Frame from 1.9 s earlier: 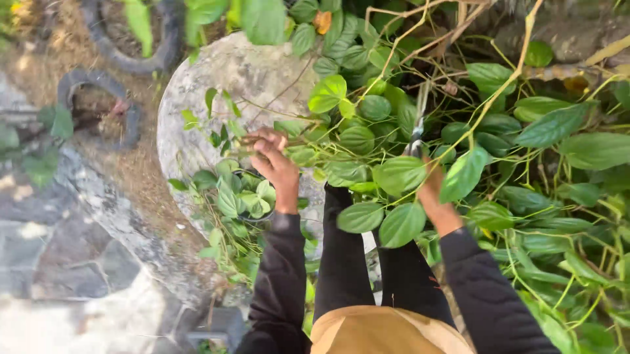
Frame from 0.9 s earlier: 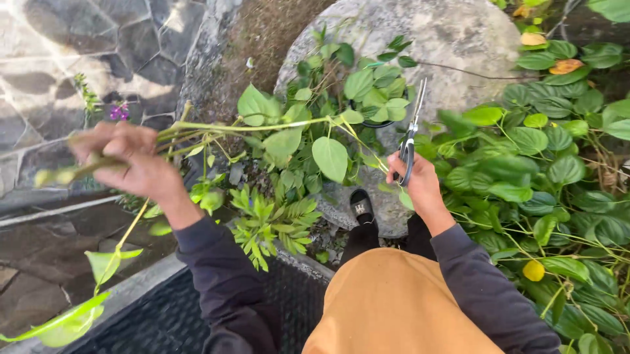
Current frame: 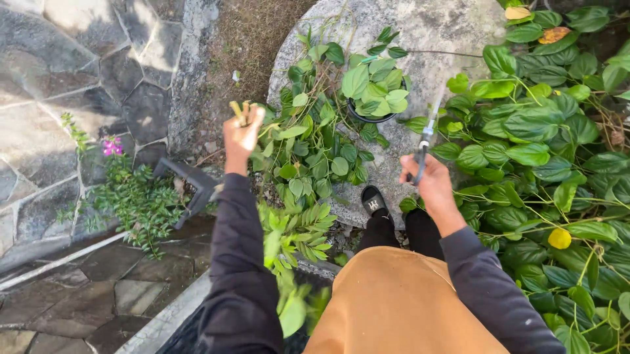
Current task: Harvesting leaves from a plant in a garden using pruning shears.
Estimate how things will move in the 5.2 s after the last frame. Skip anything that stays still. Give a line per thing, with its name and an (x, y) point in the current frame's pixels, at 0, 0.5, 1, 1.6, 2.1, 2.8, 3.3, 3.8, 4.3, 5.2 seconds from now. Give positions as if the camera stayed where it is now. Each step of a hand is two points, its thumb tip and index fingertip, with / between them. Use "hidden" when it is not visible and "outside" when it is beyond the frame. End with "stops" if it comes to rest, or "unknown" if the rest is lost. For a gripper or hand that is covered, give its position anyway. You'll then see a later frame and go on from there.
black-handled pruning shears: (425, 140) (324, 93) (322, 149) (496, 179) outside outside outside outside outside outside
bunch of leafy vine cuttings: (266, 167) (301, 137) (295, 122) (351, 176) stops
left hand: (263, 112)/(261, 111) (290, 113)/(280, 116) (277, 109)/(269, 104) (371, 95)/(335, 59) outside/(613, 331) outside outside outside outside unknown
right hand: (405, 159)/(405, 161) (317, 113)/(316, 111) (308, 165)/(305, 162) (469, 197)/(465, 194) outside outside outside outside outside outside

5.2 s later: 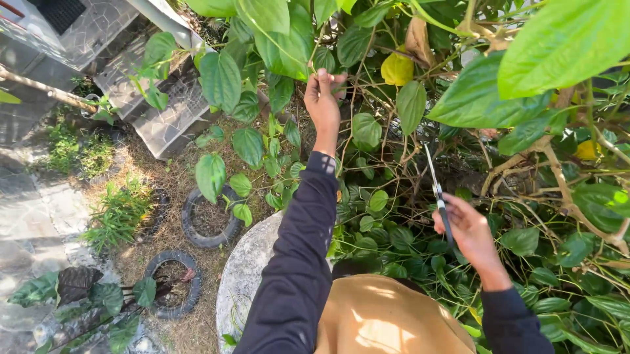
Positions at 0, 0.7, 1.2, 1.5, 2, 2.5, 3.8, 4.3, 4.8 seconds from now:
black-handled pruning shears: (440, 202) (395, 73) (398, 72) (393, 71) (387, 64) (401, 117) outside outside outside
single leafy vine with woody stem: (290, 49) (306, 46) (308, 49) (311, 57) (304, 51) (312, 98) outside outside outside
left hand: (320, 72)/(331, 82) (342, 76)/(348, 67) (354, 67)/(367, 59) (362, 68)/(374, 69) (360, 68)/(364, 76) (329, 146)/(342, 150) outside outside outside
right hand: (440, 217)/(441, 195) (400, 76)/(401, 78) (399, 77)/(402, 79) (400, 79)/(397, 81) (389, 70)/(392, 74) (398, 130)/(402, 128) outside outside outside

